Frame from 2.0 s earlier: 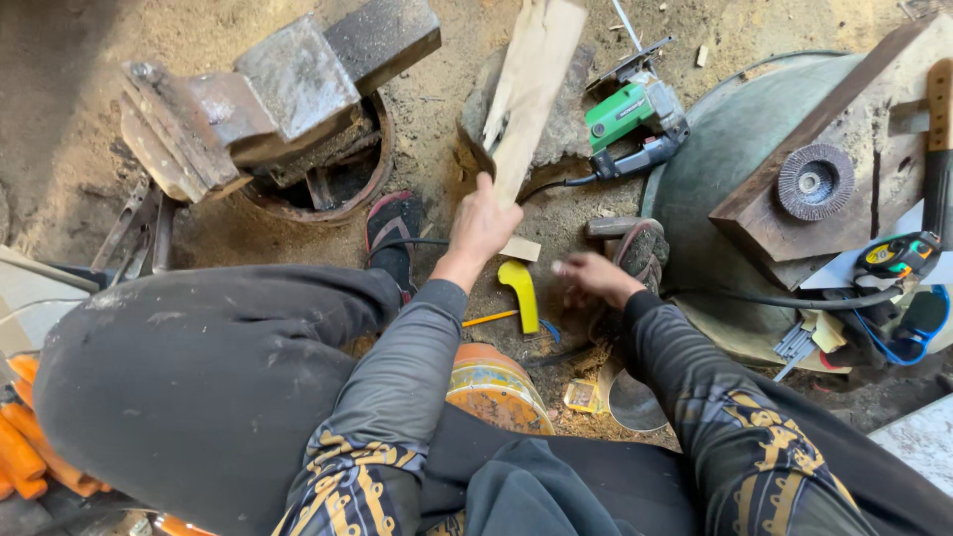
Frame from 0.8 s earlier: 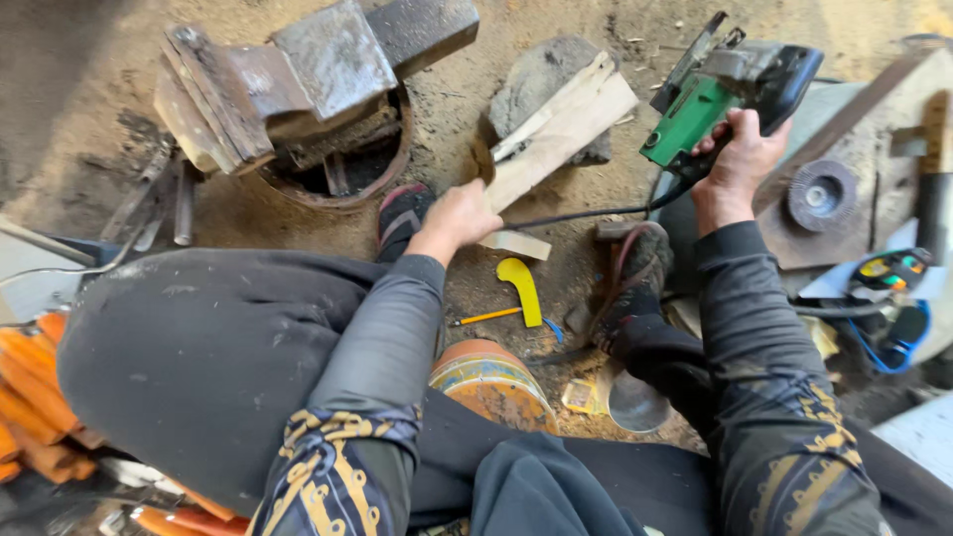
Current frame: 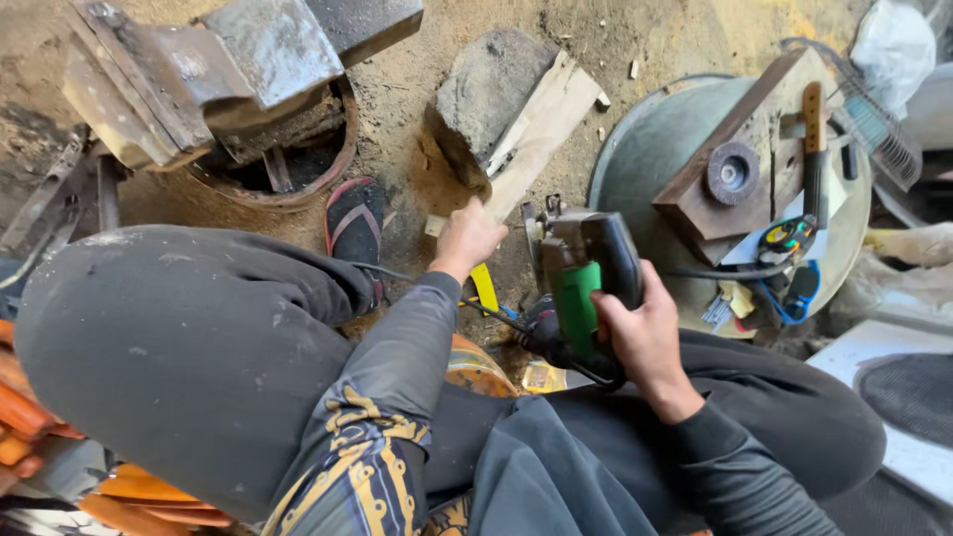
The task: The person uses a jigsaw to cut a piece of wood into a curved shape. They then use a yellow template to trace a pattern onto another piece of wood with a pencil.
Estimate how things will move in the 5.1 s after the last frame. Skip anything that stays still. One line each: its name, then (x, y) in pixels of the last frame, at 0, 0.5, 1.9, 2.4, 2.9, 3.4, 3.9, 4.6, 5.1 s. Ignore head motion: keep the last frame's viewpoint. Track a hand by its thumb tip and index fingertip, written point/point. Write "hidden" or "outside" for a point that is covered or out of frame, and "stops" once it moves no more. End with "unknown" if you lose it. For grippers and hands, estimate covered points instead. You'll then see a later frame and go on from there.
green and black jigsaw: (585, 275) (584, 263) (824, 257) (753, 180) (682, 162) (653, 171) (646, 179) (644, 169) (641, 164)
pale wooden plank: (536, 134) (546, 154) (554, 143) (599, 153) (590, 169) stops
left hand: (505, 227)/(483, 213) (494, 240)/(479, 224) (495, 148)/(521, 92) (559, 187)/(557, 120) (552, 198)/(563, 132) (551, 203)/(560, 139) stops
right hand: (598, 289)/(607, 273) (593, 276)/(602, 264) (710, 309)/(721, 300) (668, 279)/(688, 253) (646, 277)/(666, 250) (638, 274)/(645, 263) (647, 276)/(655, 272) (646, 268)/(653, 269) (648, 261)/(656, 263)

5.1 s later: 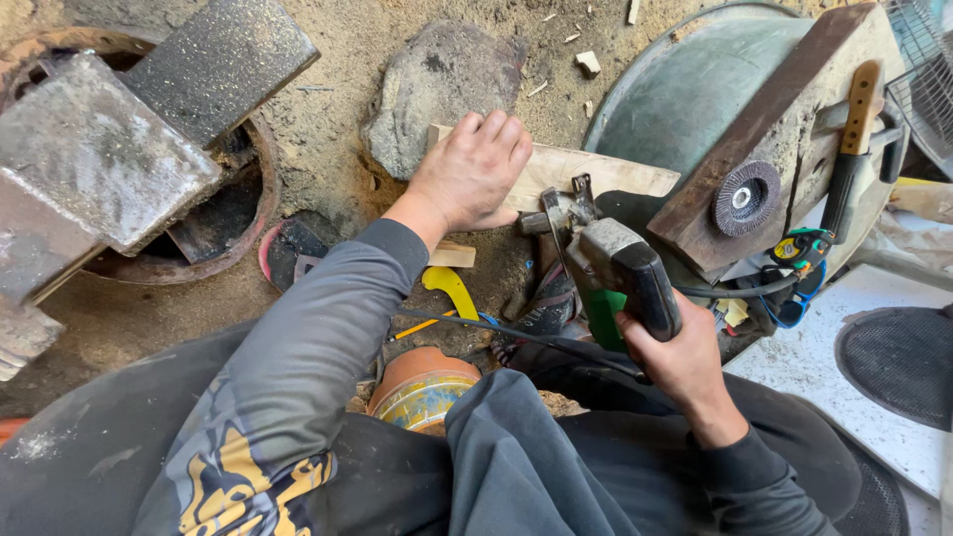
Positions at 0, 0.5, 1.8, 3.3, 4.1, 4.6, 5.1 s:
green and black jigsaw: (615, 272) (617, 266) (615, 257) (610, 248) (606, 242) (607, 236) (607, 227)
pale wooden plank: (551, 170) (551, 170) (549, 168) (546, 163) (548, 157) stops
right hand: (621, 317)/(631, 316) (624, 312)/(635, 314) (622, 305)/(634, 306) (615, 287)/(620, 287) (612, 278)/(615, 277) (611, 272)/(614, 275) (612, 263)/(613, 266)

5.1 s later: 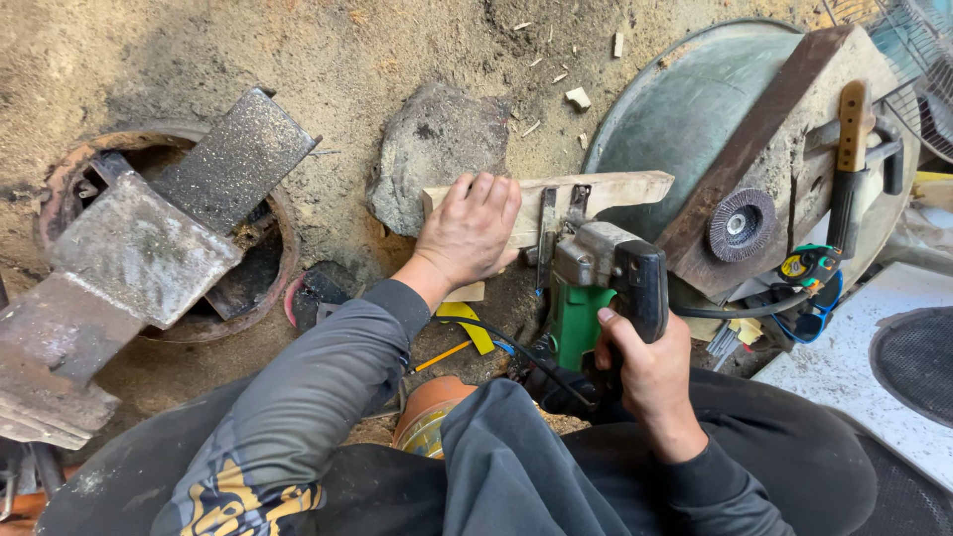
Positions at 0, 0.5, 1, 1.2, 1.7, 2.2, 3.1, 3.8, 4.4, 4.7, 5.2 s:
green and black jigsaw: (599, 278) (598, 271) (597, 268) (598, 267) (596, 264) (596, 260) (594, 256) (590, 249) (576, 231) stops
pale wooden plank: (541, 203) (540, 201) (540, 200) (540, 199) (540, 198) (539, 196) (538, 194) (534, 185) (526, 173) stops
left hand: (515, 249)/(511, 179) (515, 247)/(511, 179) (515, 245)/(510, 178) (514, 244)/(510, 178) (515, 245)/(510, 178) (515, 244)/(509, 177) (514, 247)/(508, 176) (515, 248)/(496, 180) (500, 238)/(493, 167) (498, 232)/(491, 169) (493, 224)/(491, 172)
right hand: (605, 313)/(607, 315) (604, 307)/(606, 312) (605, 303)/(607, 310) (605, 302)/(606, 310) (604, 298)/(605, 306) (602, 293)/(602, 301) (600, 284)/(598, 295) (591, 273)/(595, 281) (583, 264)/(586, 272) stops

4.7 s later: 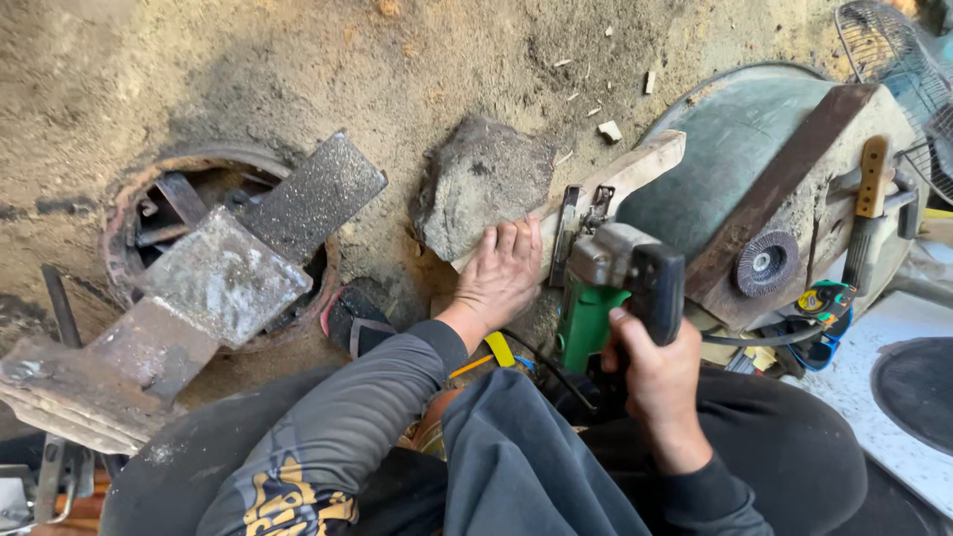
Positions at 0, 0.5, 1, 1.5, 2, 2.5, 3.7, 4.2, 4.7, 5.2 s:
green and black jigsaw: (614, 280) (613, 276) (612, 273) (612, 269) (613, 265) (613, 262) (612, 251) (612, 247) stops
pale wooden plank: (557, 217) (555, 217) (555, 214) (554, 213) (554, 210) (553, 209) (554, 201) stops
right hand: (619, 309)/(620, 314) (620, 309)/(623, 316) (619, 306)/(619, 315) (620, 302)/(620, 308) (619, 297)/(617, 307) (620, 291)/(618, 301) (620, 280)/(615, 294) (622, 275)/(617, 288) (624, 272)/(617, 284) (624, 263)/(617, 277)

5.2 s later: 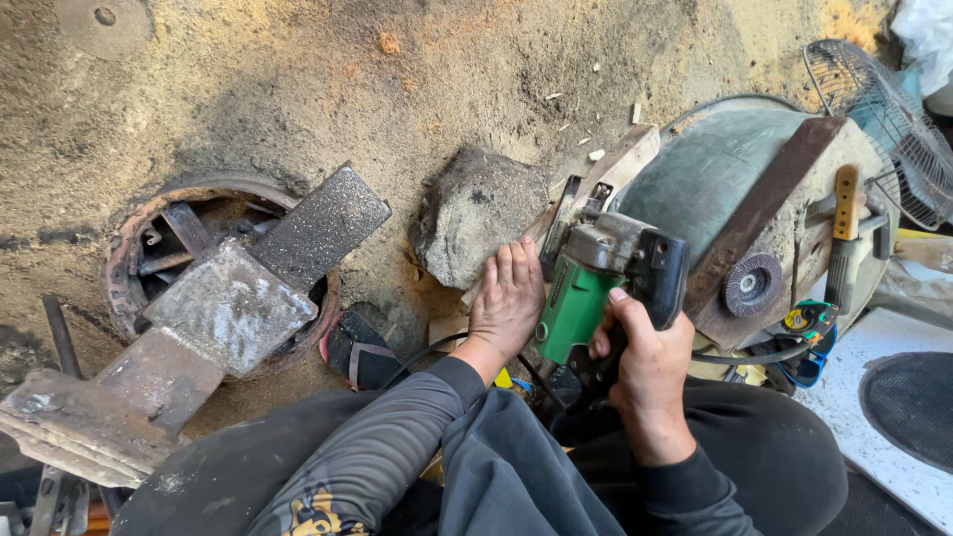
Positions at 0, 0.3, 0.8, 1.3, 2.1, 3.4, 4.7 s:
green and black jigsaw: (606, 270) (603, 276) (590, 280) (589, 268) (588, 261) (589, 253) (593, 250)
pale wooden plank: (546, 226) (544, 228) (546, 228) (546, 227) (547, 218) (548, 210) (550, 207)
right hand: (620, 291)/(614, 304) (615, 292)/(613, 303) (595, 307)/(599, 307) (605, 287)/(603, 296) (603, 283)/(600, 289) (609, 270)/(607, 282) (612, 264)/(611, 282)

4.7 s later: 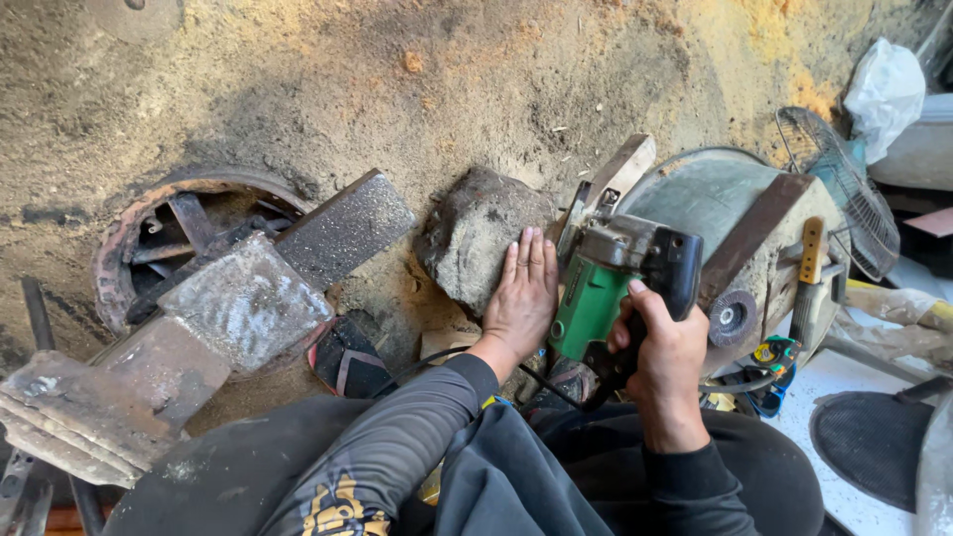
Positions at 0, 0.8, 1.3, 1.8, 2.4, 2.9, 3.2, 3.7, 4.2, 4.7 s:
green and black jigsaw: (619, 271) (622, 284) (613, 273) (614, 270) (617, 262) (617, 259) (616, 252) (618, 239) (667, 253) (839, 494)
pale wooden plank: (566, 231) (563, 236) (561, 232) (563, 234) (564, 228) (563, 226) (560, 225) (561, 224) (563, 253) (565, 310)
left hand: (554, 285)/(544, 241) (538, 284)/(542, 237) (547, 281)/(541, 233) (543, 279)/(544, 231) (546, 273)/(546, 223) (544, 275)/(545, 226) (539, 271)/(543, 222) (564, 304)/(541, 220) (553, 291)/(538, 223) (543, 354)/(559, 279)
right hand: (638, 284)/(634, 301) (636, 288)/(636, 305) (627, 276)/(628, 292) (629, 268)/(631, 281) (634, 257)/(634, 273) (636, 251)/(636, 266) (633, 246)/(634, 257) (638, 232)/(637, 242) (721, 246)/(705, 250) (860, 522)/(841, 501)

